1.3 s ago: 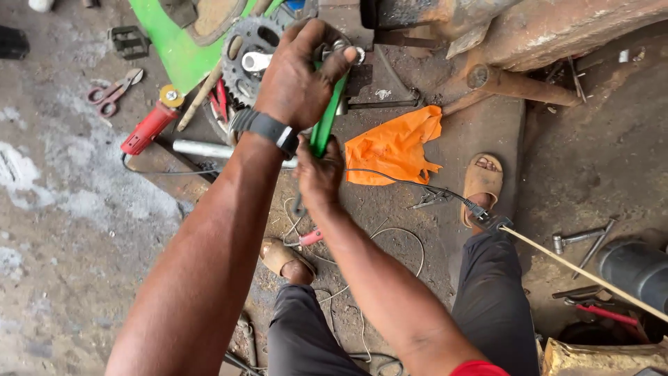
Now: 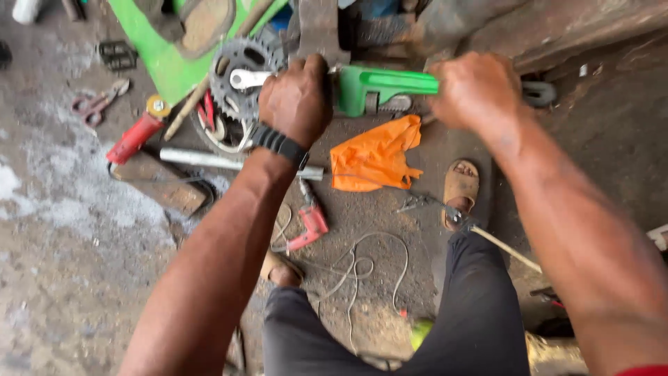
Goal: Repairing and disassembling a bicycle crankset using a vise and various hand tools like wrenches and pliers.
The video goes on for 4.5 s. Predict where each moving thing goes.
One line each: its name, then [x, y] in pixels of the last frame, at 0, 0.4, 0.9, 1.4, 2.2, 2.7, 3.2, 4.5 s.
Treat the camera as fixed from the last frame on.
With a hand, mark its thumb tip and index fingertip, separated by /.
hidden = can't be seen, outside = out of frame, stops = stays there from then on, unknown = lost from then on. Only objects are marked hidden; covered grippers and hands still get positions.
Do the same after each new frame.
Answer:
green pipe wrench: [397, 82] [380, 102] [341, 185] [331, 131] [356, 124] [382, 210] [419, 273] [351, 142]
small metal pedal spindle: hidden hidden hidden [317, 67] [321, 71] [314, 163] [308, 247] hidden
left hand: [322, 76]/[320, 72] [321, 70]/[322, 73] [332, 69]/[320, 66] [333, 70]/[321, 68] [334, 70]/[315, 74] [279, 48]/[278, 58] [300, 260]/[312, 266] [312, 168]/[316, 162]
right hand: [442, 92]/[444, 85] [409, 136]/[418, 116] [371, 197]/[372, 184] [317, 162]/[326, 162] [351, 160]/[354, 151] [406, 218]/[416, 199] [429, 306]/[444, 294] [359, 157]/[368, 162]

